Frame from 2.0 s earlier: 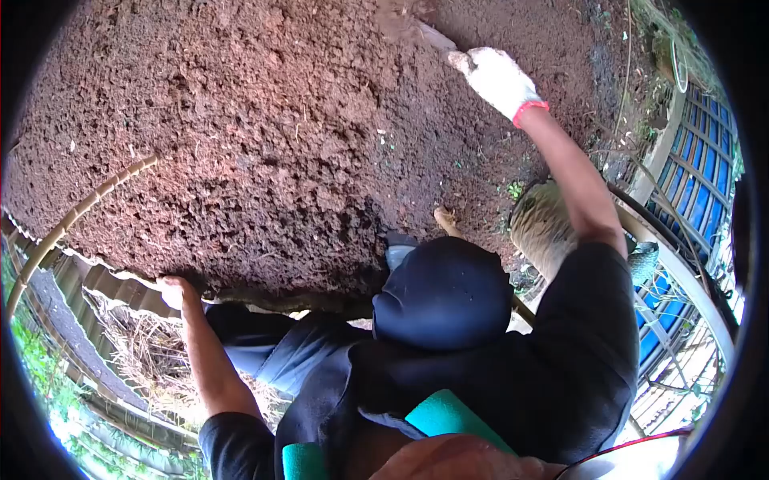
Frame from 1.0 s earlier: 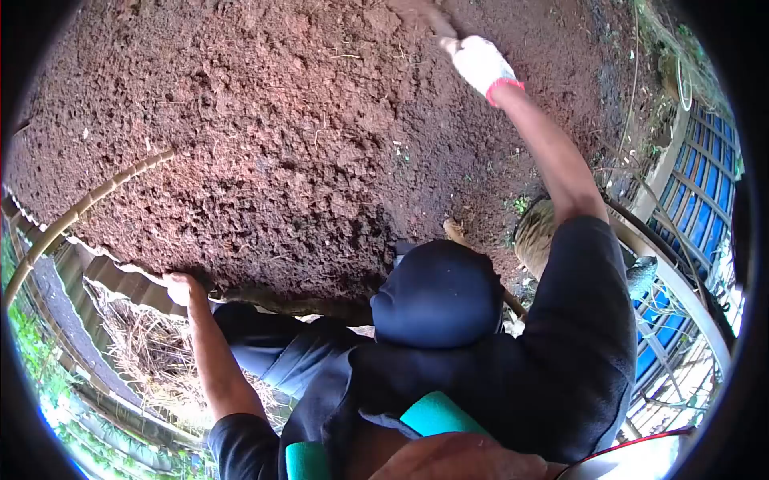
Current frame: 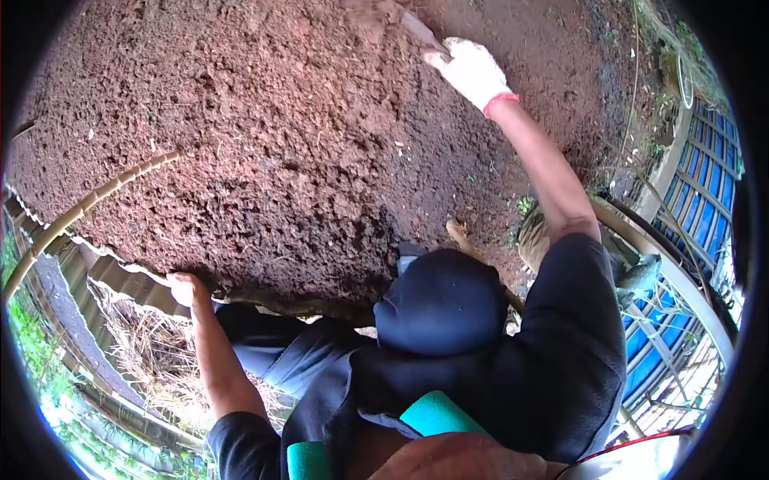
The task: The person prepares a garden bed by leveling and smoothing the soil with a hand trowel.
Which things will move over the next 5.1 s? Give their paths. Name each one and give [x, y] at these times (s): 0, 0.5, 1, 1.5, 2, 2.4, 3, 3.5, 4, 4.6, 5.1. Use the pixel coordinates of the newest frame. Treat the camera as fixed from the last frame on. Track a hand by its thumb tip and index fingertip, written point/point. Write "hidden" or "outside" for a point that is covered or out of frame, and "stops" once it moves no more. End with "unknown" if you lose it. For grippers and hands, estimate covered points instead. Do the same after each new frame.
narrow metal hand trowel: [425, 35] [465, 47] [415, 21] [442, 37] [449, 21] outside [439, 33] [407, 19] [421, 8] [441, 36] [462, 40]
right hand: [432, 56]/[449, 53] [479, 72]/[482, 62] [436, 46]/[450, 43] [445, 63]/[458, 46] [465, 36]/[480, 42] outside/[426, 7] [447, 50]/[465, 59] [408, 28]/[432, 41] [425, 18]/[446, 28] [450, 52]/[471, 58] [474, 60]/[492, 72]

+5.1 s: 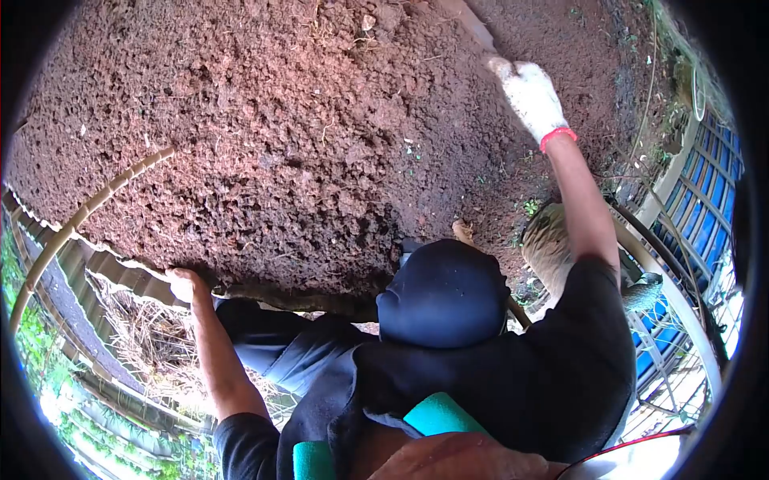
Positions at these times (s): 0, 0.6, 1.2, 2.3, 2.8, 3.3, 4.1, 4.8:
narrow metal hand trowel: [482, 36] [490, 67] [424, 106] [387, 115] stops
right hand: [494, 59]/[510, 72] [504, 89]/[516, 117] [451, 79]/[478, 84] [335, 45]/[337, 29] [362, 7]/outside [374, 59]/[368, 43] [372, 47]/[363, 34] outside

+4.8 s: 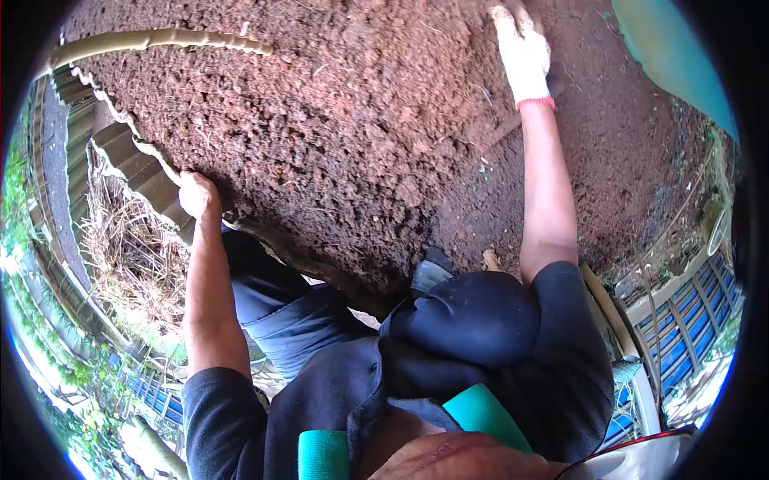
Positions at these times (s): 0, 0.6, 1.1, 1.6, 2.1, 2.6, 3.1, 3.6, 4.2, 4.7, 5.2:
narrow metal hand trowel: [509, 126] [509, 126] [509, 126] [509, 126] [509, 126] [540, 138] [576, 152] [578, 161] [552, 123] [561, 123] [548, 87]
right hand: [499, 7]/[518, 5] outside outside/[551, 22] outside [505, 57]/[522, 56] [551, 122]/[550, 103] [591, 201]/[593, 182] [595, 204]/[592, 190] [561, 155]/[564, 142] [571, 131]/[575, 130] [550, 101]/[550, 102]

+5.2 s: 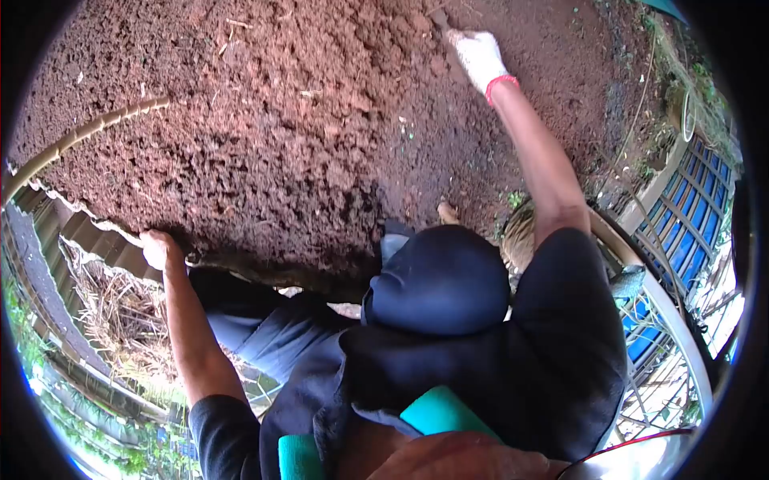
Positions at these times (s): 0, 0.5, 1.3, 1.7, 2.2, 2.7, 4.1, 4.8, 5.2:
narrow metal hand trowel: [441, 23] [494, 70] [534, 64] [484, 57] [487, 86] [486, 113] [496, 107] [521, 22] [541, 18]
left hand: [149, 229]/[151, 234] [149, 232]/[150, 236] [148, 229]/[149, 233] [149, 230]/[151, 235] [148, 228]/[149, 233] [148, 229]/[150, 234] [166, 241]/[150, 241] [163, 246]/[152, 247] [167, 248]/[155, 249]
right hand: [450, 36]/[454, 37] [507, 86]/[513, 90] [551, 93]/[561, 89] [499, 75]/[508, 75] [495, 97]/[500, 105] [492, 119]/[496, 128] [501, 124]/[509, 122] [530, 33]/[543, 36] [541, 36]/[548, 51]

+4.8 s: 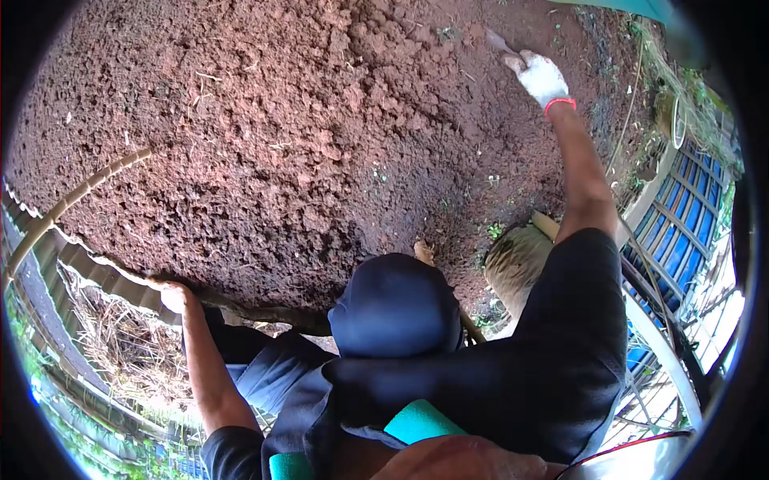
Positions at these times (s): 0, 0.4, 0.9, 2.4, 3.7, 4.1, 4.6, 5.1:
narrow metal hand trowel: [500, 46] [520, 41] [480, 1] [530, 54] [539, 69] [527, 91] [502, 88] [502, 88]
left hand: [156, 279]/[146, 279] [161, 281]/[149, 282] [159, 282]/[148, 280] [162, 276]/[165, 282] [157, 288]/[174, 288] [156, 286]/[174, 284] [155, 287]/[167, 288] [161, 287]/[164, 288]
right hand: [508, 59]/[523, 60] [517, 64]/[526, 78] [468, 15]/[471, 31] [520, 53]/[520, 71] [536, 73]/[526, 85] [524, 108]/[521, 122] [542, 46]/[546, 48] [607, 104]/[619, 95]

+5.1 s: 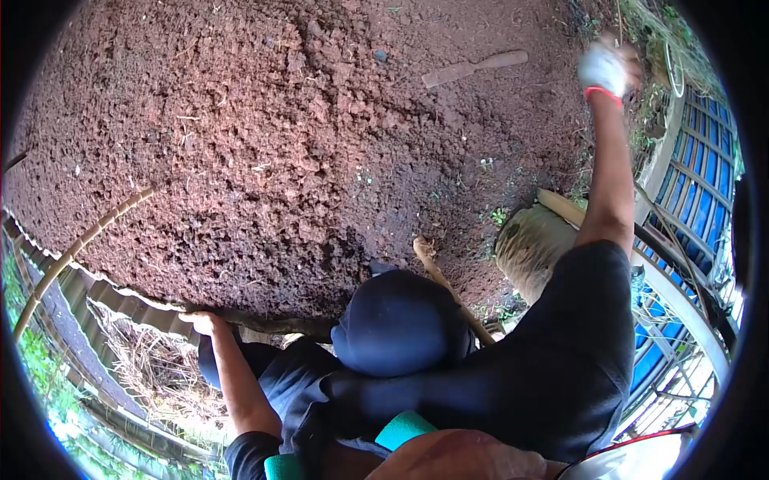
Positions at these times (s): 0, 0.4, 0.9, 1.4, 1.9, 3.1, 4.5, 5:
narrow metal hand trowel: [475, 67] [468, 66] [409, 56] [379, 26] [374, 16] [363, 97] [513, 91] [513, 91]
right hand: [587, 57]/[597, 45] [497, 85]/[499, 71] [424, 90]/[434, 71] [373, 46]/[379, 43] [387, 42]/[392, 38] [386, 115]/[396, 108] [360, 42]/[362, 37] [388, 18]/[384, 18]

